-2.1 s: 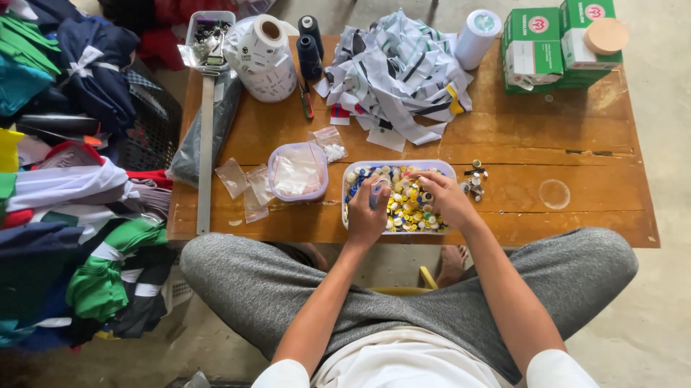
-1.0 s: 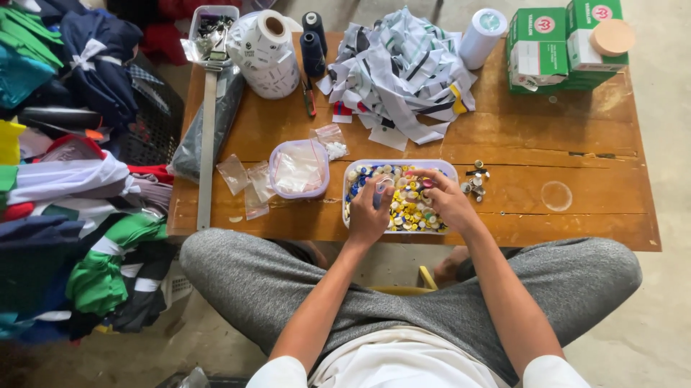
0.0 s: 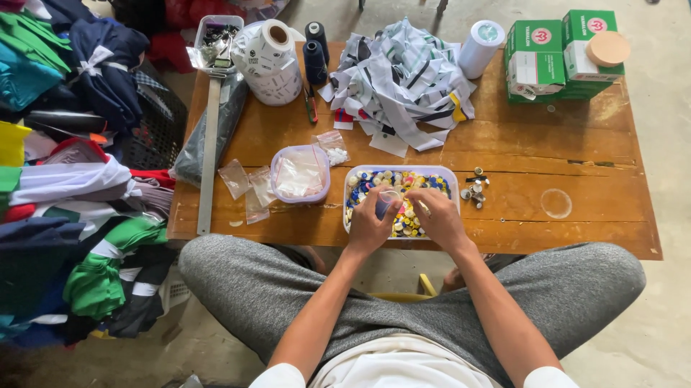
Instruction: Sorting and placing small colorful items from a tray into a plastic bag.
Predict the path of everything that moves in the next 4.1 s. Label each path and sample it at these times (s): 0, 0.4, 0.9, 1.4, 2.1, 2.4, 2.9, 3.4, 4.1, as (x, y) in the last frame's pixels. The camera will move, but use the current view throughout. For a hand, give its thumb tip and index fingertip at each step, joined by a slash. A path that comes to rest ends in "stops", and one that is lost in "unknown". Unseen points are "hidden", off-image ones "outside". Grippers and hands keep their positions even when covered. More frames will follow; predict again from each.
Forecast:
small clear plastic bag with blue buttons: (388, 203) (395, 206) (394, 203) (368, 189) (377, 193) (379, 194) (387, 199) (391, 202) (394, 207)
left hand: (404, 201)/(393, 191) (411, 210)/(402, 198) (407, 204)/(407, 197) (377, 186)/(376, 180) (388, 189)/(386, 182) (391, 191)/(389, 184) (401, 199)/(396, 188) (403, 203)/(396, 191) (405, 208)/(402, 198)
right hand: (413, 203)/(404, 196) (409, 201)/(408, 193) (427, 188)/(419, 182) (384, 228)/(377, 211) (424, 192)/(410, 181) (418, 195)/(410, 185) (409, 204)/(405, 199) (416, 194)/(416, 185) (416, 197)/(416, 189)

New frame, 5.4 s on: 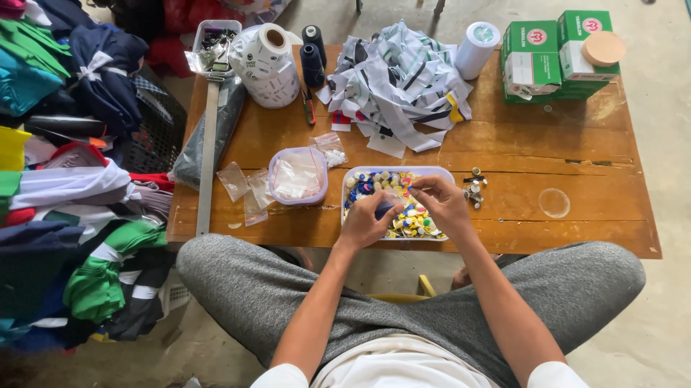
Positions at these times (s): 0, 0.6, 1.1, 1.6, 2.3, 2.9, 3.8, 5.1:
small clear plastic bag with blue buttons: (390, 206) (384, 201) (380, 190) (382, 192) (378, 193) (380, 196) (382, 202) (373, 195)
left hand: (403, 208)/(390, 207) (397, 201)/(395, 196) (396, 198)/(386, 181) (395, 199)/(387, 188) (390, 193)/(384, 189) (394, 195)/(388, 189) (400, 204)/(390, 196) (391, 194)/(381, 190)
right hand: (410, 193)/(413, 184) (420, 189)/(416, 178) (393, 215)/(393, 208) (414, 189)/(410, 176) (415, 198)/(409, 182) (404, 203)/(401, 194) (405, 202)/(400, 198) (388, 220)/(386, 209)

